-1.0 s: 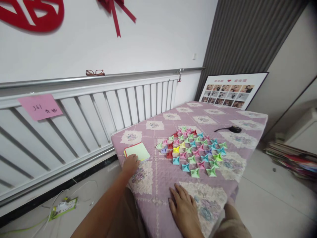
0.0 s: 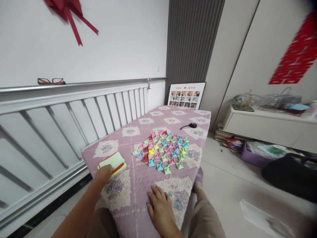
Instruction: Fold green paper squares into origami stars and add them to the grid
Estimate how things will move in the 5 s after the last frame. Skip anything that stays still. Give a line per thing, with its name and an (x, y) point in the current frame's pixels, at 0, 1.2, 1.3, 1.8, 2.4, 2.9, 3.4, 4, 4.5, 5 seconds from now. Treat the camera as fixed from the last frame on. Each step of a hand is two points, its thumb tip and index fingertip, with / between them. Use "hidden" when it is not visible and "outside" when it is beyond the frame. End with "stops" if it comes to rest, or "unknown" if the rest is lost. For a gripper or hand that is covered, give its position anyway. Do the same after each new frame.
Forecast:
light green paper square: (112, 162) (114, 163) (115, 165) (139, 197) (140, 203) (140, 201) (139, 200) stops
left hand: (112, 167)/(111, 172) (110, 169)/(110, 171) (114, 175)/(114, 178) (137, 214)/(139, 214) (126, 215)/(130, 214) (128, 210)/(126, 218) (128, 206)/(124, 216) (128, 206)/(124, 214) stops
right hand: (149, 203)/(147, 193) (151, 201)/(148, 191) (152, 200)/(149, 188) (153, 206)/(147, 199) (153, 210)/(150, 205) (153, 201)/(154, 189) (152, 198)/(154, 186) stops

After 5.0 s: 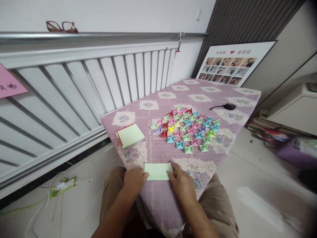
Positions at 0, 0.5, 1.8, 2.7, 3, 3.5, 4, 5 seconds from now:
left hand: (147, 173)/(142, 177) (147, 175)/(142, 177) (154, 184)/(159, 180) (140, 184)/(146, 182) (141, 185)/(147, 180) (138, 184)/(145, 181) (142, 182)/(146, 178) (148, 179)/(149, 179)
right hand: (171, 172)/(172, 163) (172, 173)/(173, 164) (163, 184)/(159, 178) (181, 184)/(179, 175) (148, 196)/(145, 180) (176, 187)/(175, 175) (157, 182)/(154, 176) (158, 184)/(155, 178)

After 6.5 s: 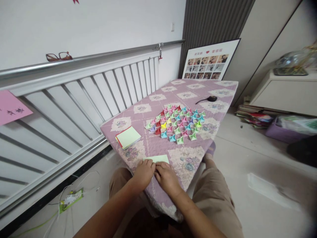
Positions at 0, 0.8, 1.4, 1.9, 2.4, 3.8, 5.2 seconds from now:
light green paper square: (156, 159) (151, 168) (158, 174) (157, 170) (157, 170) (157, 170) (157, 168)
left hand: (153, 169)/(155, 166) (155, 185)/(156, 180) (150, 179)/(153, 179) (151, 178)/(152, 181) (152, 174)/(151, 180) (152, 174)/(150, 179) (159, 178)/(163, 175)
right hand: (156, 172)/(153, 168) (159, 172)/(157, 175) (167, 178)/(163, 177) (165, 175)/(164, 176) (163, 170)/(166, 176) (163, 171)/(167, 176) (163, 171)/(164, 172)

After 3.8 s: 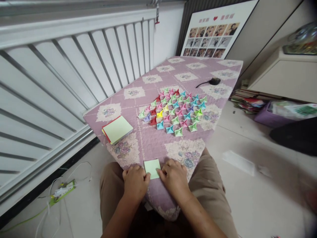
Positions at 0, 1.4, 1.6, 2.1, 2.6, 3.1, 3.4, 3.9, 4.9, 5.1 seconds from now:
left hand: (147, 173)/(144, 179) (155, 178)/(159, 174) (156, 179)/(159, 177) (158, 179)/(163, 175) (160, 179)/(159, 178) (148, 186)/(152, 180) (146, 184)/(150, 180) (141, 181)/(148, 181) (139, 186)/(149, 180) (138, 185)/(145, 175)
right hand: (159, 169)/(164, 174) (160, 170)/(160, 170) (160, 169)/(159, 170) (158, 156)/(161, 157) (161, 178)/(156, 178) (155, 190)/(153, 178) (160, 191)/(157, 179) (168, 182)/(166, 178) (160, 175)/(159, 169) (161, 176)/(161, 176)

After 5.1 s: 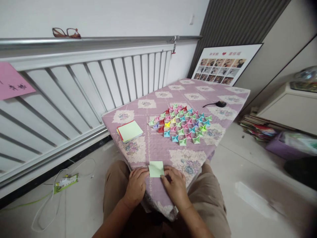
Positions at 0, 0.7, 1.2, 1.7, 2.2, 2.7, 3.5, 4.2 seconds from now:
light green paper square: (157, 169) (158, 175) stops
left hand: (142, 180)/(150, 172) (151, 181)/(155, 181) (152, 178)/(155, 178) (145, 184)/(153, 180) (146, 181)/(147, 180) (144, 176)/(144, 179) (145, 174)/(144, 177) (145, 174)/(143, 176)
right hand: (164, 175)/(163, 175) (164, 181)/(160, 176) (165, 180)/(161, 179) (159, 186)/(156, 183) (158, 182)/(159, 186) (159, 179)/(162, 185) (159, 178)/(162, 182) (159, 177)/(162, 182)

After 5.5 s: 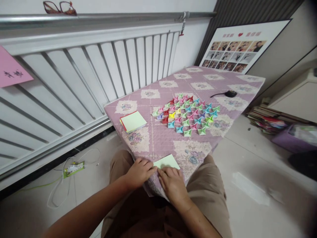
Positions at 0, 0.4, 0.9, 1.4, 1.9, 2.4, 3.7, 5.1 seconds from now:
left hand: (152, 173)/(158, 169) (146, 172)/(151, 168) (145, 170)/(149, 168) (155, 170)/(155, 169) (154, 168)/(155, 166) (148, 150)/(152, 144) (165, 176)/(166, 169) (159, 161)/(157, 163)
right hand: (159, 175)/(157, 168) (165, 179)/(161, 173) (167, 178)/(164, 176) (164, 175)/(167, 176) (164, 172)/(166, 175) (171, 161)/(172, 161) (174, 172)/(170, 166) (171, 165)/(174, 168)

